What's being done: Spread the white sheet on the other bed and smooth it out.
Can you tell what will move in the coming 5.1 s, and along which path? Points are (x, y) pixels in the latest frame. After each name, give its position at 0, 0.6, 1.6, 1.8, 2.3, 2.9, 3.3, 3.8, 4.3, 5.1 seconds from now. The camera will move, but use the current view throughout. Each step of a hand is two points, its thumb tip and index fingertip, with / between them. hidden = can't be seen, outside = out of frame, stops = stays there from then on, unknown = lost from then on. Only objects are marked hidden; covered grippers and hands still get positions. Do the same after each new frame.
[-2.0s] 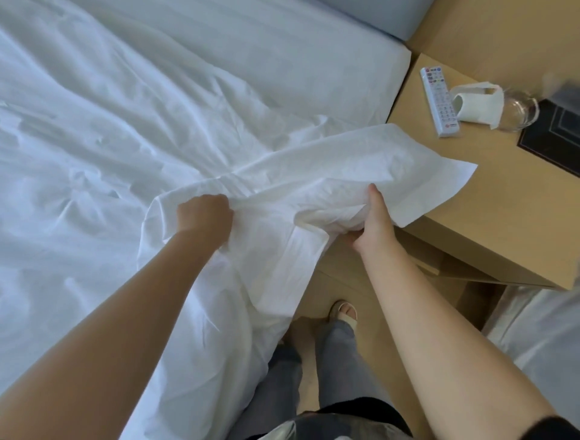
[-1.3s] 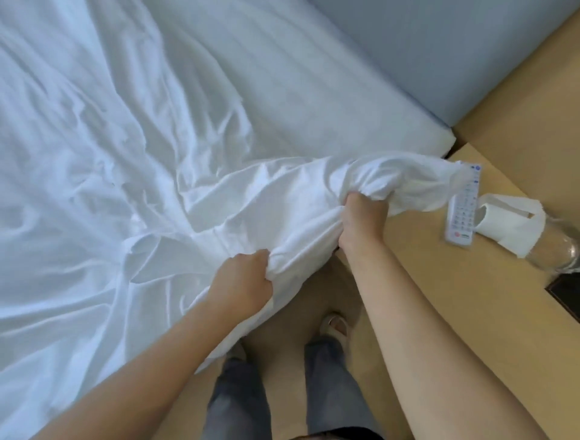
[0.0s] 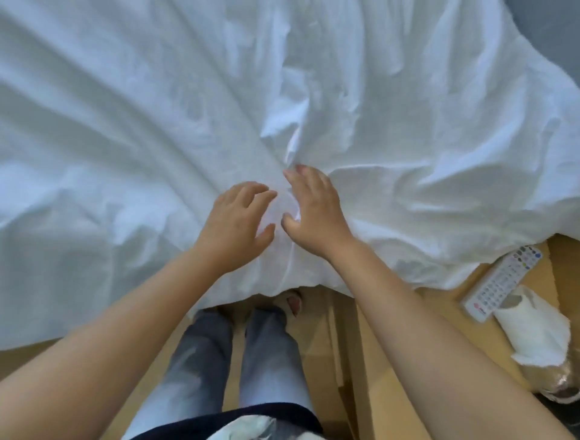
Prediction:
white sheet: (263, 145) (149, 160) (90, 86) (101, 107) (94, 127) (54, 169) (23, 226) outside outside outside
left hand: (271, 226)/(267, 192) (156, 216)/(159, 224) (84, 99)/(80, 107) (113, 137)/(110, 145) (109, 232)/(52, 260) (78, 282)/(87, 285) (52, 383)/(54, 381) (3, 352)/(49, 340) outside outside
right hand: (284, 210)/(286, 165) (202, 210)/(213, 216) (153, 76)/(165, 86) (108, 136)/(124, 106) (146, 198)/(148, 164) (98, 302)/(94, 252) (115, 364)/(99, 359) (4, 354)/(2, 327) outside outside

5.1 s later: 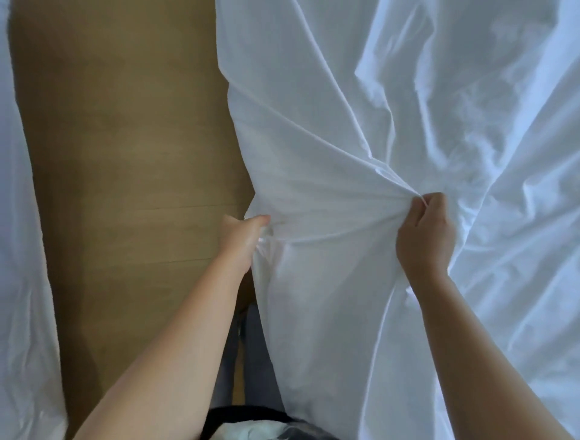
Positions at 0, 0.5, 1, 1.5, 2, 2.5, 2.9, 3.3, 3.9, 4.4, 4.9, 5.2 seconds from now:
white sheet: (417, 172) (443, 168) (447, 170) (464, 136) (413, 89) (383, 53) (360, 26) (377, 56) (384, 91) (388, 77) (390, 167) (406, 209)
left hand: (270, 212)/(249, 220) (300, 197)/(266, 182) (313, 227)/(311, 211) (300, 168)/(282, 200) (234, 131)/(227, 162) (245, 119)/(249, 126) (254, 46)/(256, 78) (252, 105)/(267, 133) (253, 123)/(248, 125) (246, 124)/(221, 129) (287, 207)/(264, 216) (281, 213)/(252, 208)
right hand: (423, 199)/(418, 208) (414, 195)/(411, 204) (399, 192)/(396, 203) (347, 174)/(357, 148) (298, 122)/(295, 136) (286, 114)/(290, 126) (243, 124)/(247, 106) (281, 134)/(262, 118) (289, 127)/(308, 135) (387, 107)/(388, 126) (313, 241)/(334, 243) (447, 254)/(448, 254)

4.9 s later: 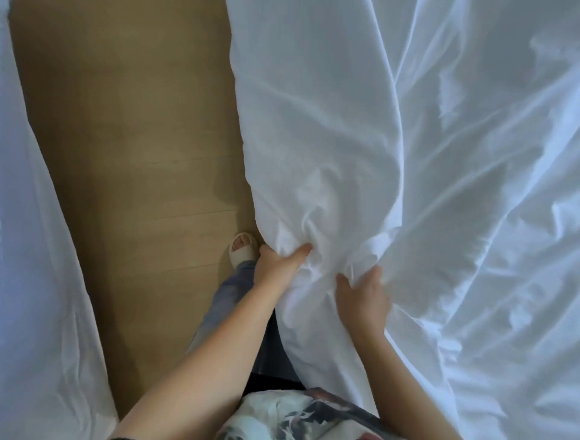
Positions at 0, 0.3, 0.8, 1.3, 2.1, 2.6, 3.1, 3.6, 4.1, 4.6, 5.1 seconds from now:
white sheet: (417, 200) (434, 245) (437, 302) (438, 315) (455, 333) (443, 357) (435, 419) outside outside outside outside
left hand: (313, 243)/(288, 243) (306, 246)/(276, 239) (308, 306)/(298, 311) (339, 332)/(300, 308) (358, 353)/(343, 345) (350, 390)/(334, 382) (318, 416)/(323, 396) outside outside outside outside
right hand: (340, 274)/(360, 273) (476, 290)/(477, 291) (385, 337)/(399, 339) (400, 348)/(441, 336) (445, 358)/(476, 357) (453, 411)/(453, 412) outside outside outside outside outside

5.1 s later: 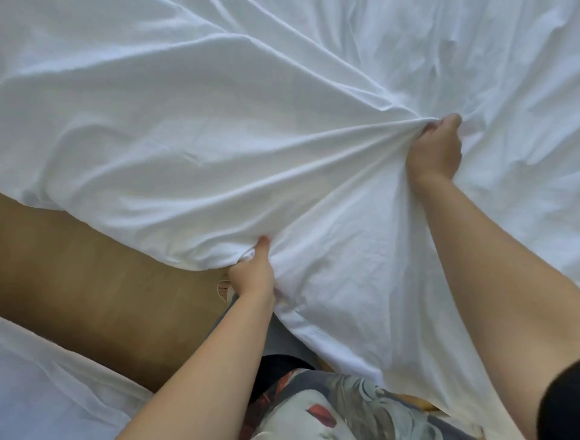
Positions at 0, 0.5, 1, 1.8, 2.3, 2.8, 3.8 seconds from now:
white sheet: (317, 145) (281, 89) outside stops
left hand: (265, 233)/(266, 253) (222, 238)/(225, 258) outside outside outside outside unknown
right hand: (440, 126)/(438, 126) (273, 158)/(262, 132) outside outside outside outside unknown

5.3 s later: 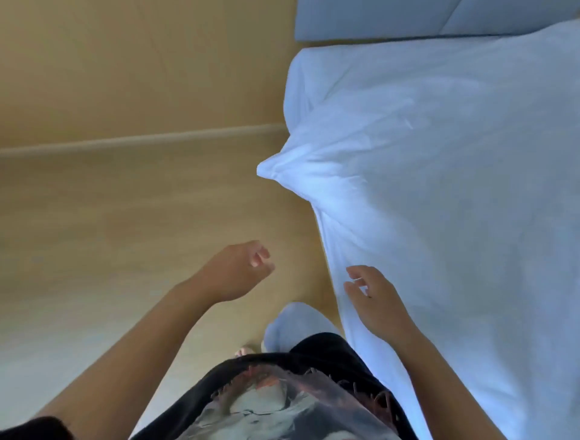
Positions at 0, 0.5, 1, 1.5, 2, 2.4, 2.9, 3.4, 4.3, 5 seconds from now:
white sheet: (453, 209) (453, 209) (407, 94) (405, 80) outside (386, 63) (365, 46) (360, 65) (476, 42) (499, 78)
left hand: (273, 260)/(270, 256) (296, 104)/(294, 106) (333, 107)/(326, 100) (344, 82)/(343, 81) outside (334, 47)/(324, 50) (320, 24)/(309, 29) (309, 37)/(302, 43) (445, 12)/(446, 13) (481, 66)/(470, 71)
right hand: (346, 280)/(342, 267) (346, 106)/(346, 107) (342, 85)/(356, 104) (365, 85)/(369, 88) outside (347, 49)/(359, 58) (301, 50)/(324, 49) (307, 55)/(310, 60) (455, 23)/(466, 24) (439, 69)/(453, 78)

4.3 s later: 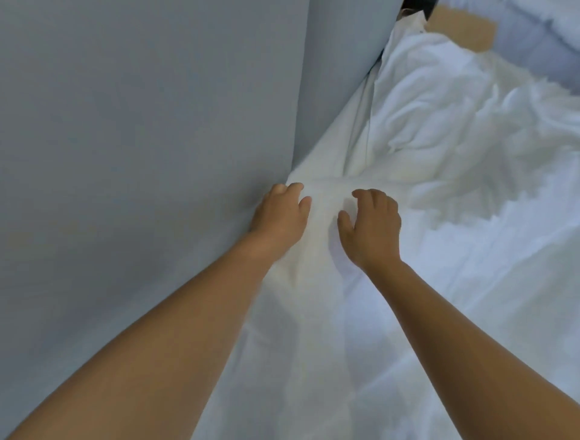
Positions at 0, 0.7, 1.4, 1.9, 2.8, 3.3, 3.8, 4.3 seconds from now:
white sheet: (426, 236) (455, 216) (415, 196) (408, 181) (394, 234) (406, 262) (396, 281) (438, 344)
left hand: (304, 195)/(298, 182) (404, 199)/(374, 194) (362, 70)/(364, 66) (330, 154)/(334, 127) (353, 242)/(350, 240) (346, 309)/(342, 297) (391, 321)/(386, 327) outside/(425, 411)
right hand: (344, 209)/(357, 191) (349, 241)/(372, 230) (343, 121)/(376, 108) (313, 184)/(326, 167) (350, 285)/(370, 272) (358, 307)/(381, 287) (433, 320)/(430, 329) (454, 422)/(522, 422)

